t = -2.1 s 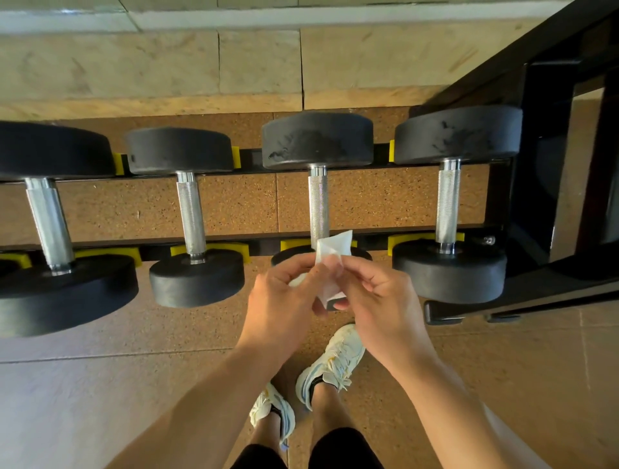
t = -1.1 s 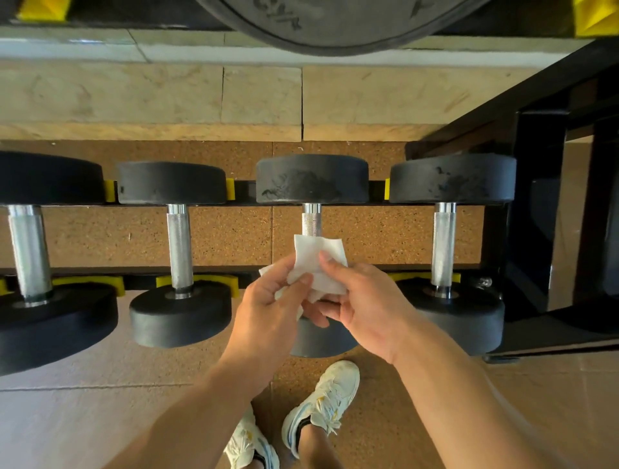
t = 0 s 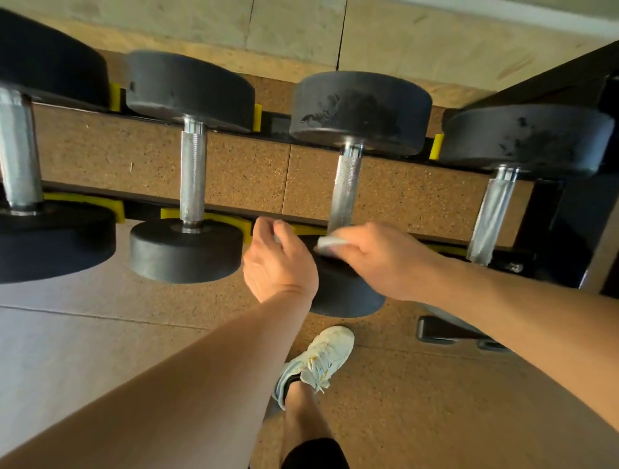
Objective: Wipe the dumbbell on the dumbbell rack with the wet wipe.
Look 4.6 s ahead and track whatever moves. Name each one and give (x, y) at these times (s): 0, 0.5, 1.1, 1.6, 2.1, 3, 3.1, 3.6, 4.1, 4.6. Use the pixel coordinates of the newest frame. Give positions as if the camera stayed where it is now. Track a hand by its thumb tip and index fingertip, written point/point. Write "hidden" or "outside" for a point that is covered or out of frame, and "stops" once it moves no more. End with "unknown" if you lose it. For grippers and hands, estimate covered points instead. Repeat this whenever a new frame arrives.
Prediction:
white wet wipe: (330, 244) (318, 224) (333, 187) (377, 165) (382, 212) (304, 250) (285, 242) (148, 140) (199, 164) (200, 200)
left hand: (268, 226)/(286, 233) (266, 226)/(284, 233) (268, 226)/(284, 233) (268, 227)/(287, 234) (268, 228)/(285, 236) (265, 218)/(280, 227) (233, 224)/(246, 235) (32, 182)/(43, 188) (70, 199)/(65, 203) (64, 194)/(53, 206)
right hand: (332, 240)/(321, 251) (330, 224)/(330, 235) (333, 220)/(330, 226) (383, 167)/(372, 167) (391, 204)/(390, 196) (325, 252)/(313, 254) (288, 239)/(290, 246) (155, 150)/(145, 115) (207, 183)/(195, 153) (200, 216)/(206, 181)

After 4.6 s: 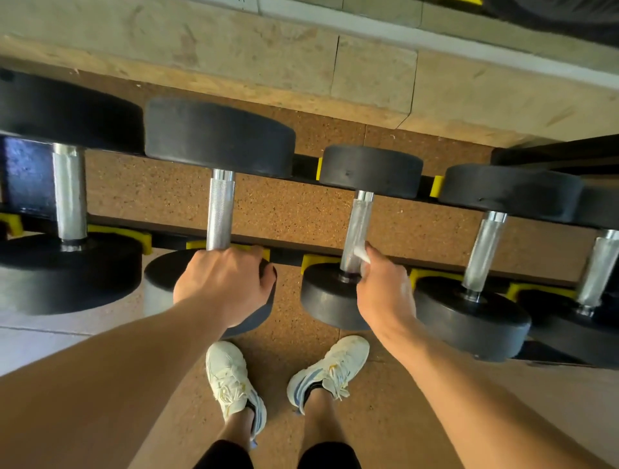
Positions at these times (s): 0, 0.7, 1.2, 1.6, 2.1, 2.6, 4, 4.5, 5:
white wet wipe: (362, 254) (329, 275) (342, 214) (320, 242) (326, 275) (344, 225) (341, 230) (334, 212) (408, 259)
left hand: (277, 258)/(256, 266) (275, 257)/(252, 269) (276, 258)/(258, 269) (273, 257)/(255, 268) (271, 255)/(254, 267) (270, 252)/(253, 268) (256, 277)/(247, 285) (254, 281)/(250, 286) (258, 273)/(248, 283)
right hand: (365, 270)/(365, 238) (335, 273)/(327, 271) (352, 234)/(333, 206) (333, 250)/(309, 229) (328, 275)/(322, 274) (355, 255)/(337, 243) (356, 233)/(335, 208) (357, 231)/(334, 213) (423, 250)/(415, 241)

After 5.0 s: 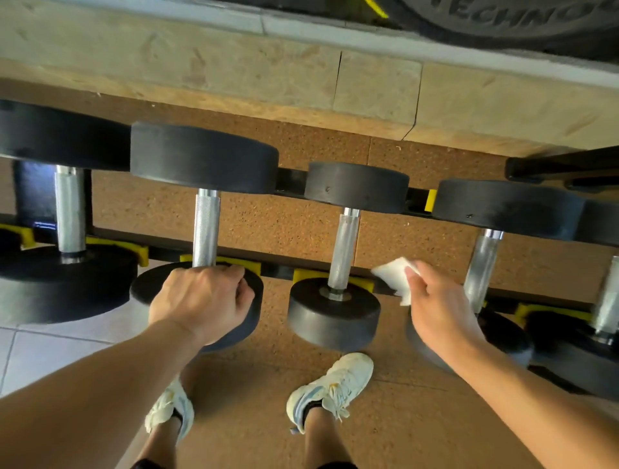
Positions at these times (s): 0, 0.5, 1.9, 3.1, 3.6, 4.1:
white wet wipe: (397, 277) (275, 294) (186, 256) (174, 275) (218, 198) (192, 204)
small crumpled white wad: hidden (212, 277) (128, 266) stops
left hand: (240, 288)/(227, 299) (225, 262)/(217, 281) (120, 249)/(138, 258) stops
right hand: (410, 268)/(405, 258) (284, 285)/(276, 303) (189, 278)/(181, 284) (175, 277)/(175, 288) (206, 210)/(222, 200) (199, 230)/(181, 200)

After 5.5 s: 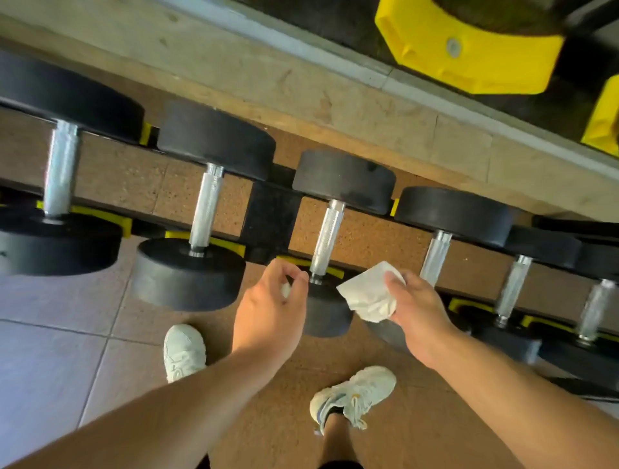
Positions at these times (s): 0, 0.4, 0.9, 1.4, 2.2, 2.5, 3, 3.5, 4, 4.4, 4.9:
white wet wipe: (370, 292) (315, 216) (339, 255) (307, 274) (329, 281) (356, 251) (383, 230) (319, 273) (320, 247) (302, 215) (342, 272)
small crumpled white wad: (286, 289) (267, 267) (284, 257) hidden hidden hidden hidden hidden hidden hidden hidden
left hand: (303, 270)/(306, 279) (279, 254)/(281, 255) (284, 244)/(286, 247) (262, 249)/(270, 249) stops
right hand: (386, 271)/(379, 270) (332, 238)/(306, 215) (343, 249)/(332, 238) (305, 271)/(297, 277) (330, 285)/(316, 289) (356, 244)/(352, 256) (398, 223)/(387, 224) (332, 281)/(320, 272) (337, 261)/(308, 254) (325, 224)/(300, 213) (353, 260)/(336, 262)

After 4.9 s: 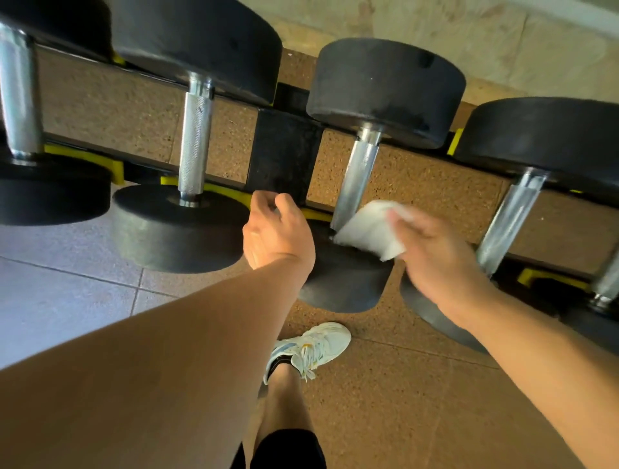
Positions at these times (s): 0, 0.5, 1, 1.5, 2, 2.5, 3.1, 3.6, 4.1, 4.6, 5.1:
white wet wipe: (371, 229) (348, 229) (208, 226) outside (154, 100) (177, 167) (192, 142) (181, 117) (215, 98) (225, 145) (191, 173)
left hand: (271, 197)/(281, 197) (272, 195)/(282, 198) (180, 175)/(212, 199) outside/(24, 163) (90, 138)/(99, 136) (92, 139)/(117, 144) (92, 146)/(127, 152) (95, 145)/(130, 152) (99, 143)/(130, 153) (101, 143)/(129, 154) (103, 149)/(131, 158)
right hand: (387, 213)/(363, 215) (361, 243)/(355, 237) (207, 201)/(205, 196) outside/(6, 148) (152, 89)/(164, 85) (173, 183)/(180, 184) (185, 182)/(180, 182) (211, 130)/(180, 105) (215, 102)/(202, 110) (223, 137)/(236, 134) (189, 170)/(202, 179)

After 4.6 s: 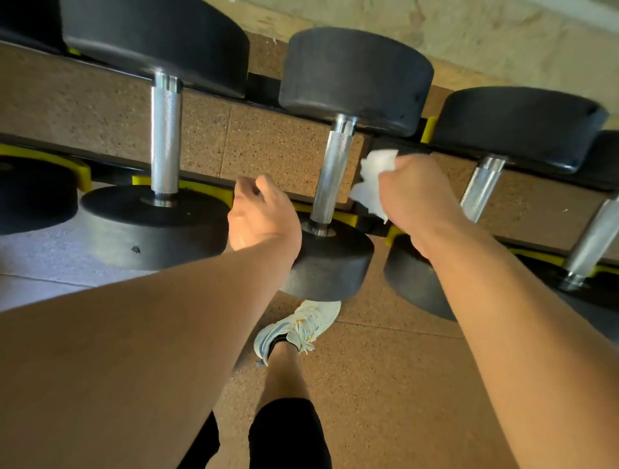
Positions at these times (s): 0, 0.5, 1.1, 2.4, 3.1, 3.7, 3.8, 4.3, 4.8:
white wet wipe: (373, 181) (344, 209) (315, 220) (328, 202) (11, 144) (152, 125) (152, 124) (157, 129) (162, 134)
small crumpled white wad: hidden hidden hidden hidden outside (101, 160) (109, 158) hidden hidden
left hand: (249, 183)/(262, 188) (248, 187)/(265, 192) (240, 195)/(252, 188) (177, 209)/(214, 211) outside/(5, 161) (107, 144)/(118, 150) (110, 141)/(120, 148) (58, 135)/(89, 147) (54, 135)/(89, 147)
right hand: (379, 176)/(379, 169) (349, 208)/(349, 213) (314, 215)/(328, 235) (320, 225)/(338, 216) (4, 119)/(30, 126) (185, 144)/(135, 108) (183, 145)/(139, 107) (153, 184)/(135, 176) (185, 177)/(155, 161)

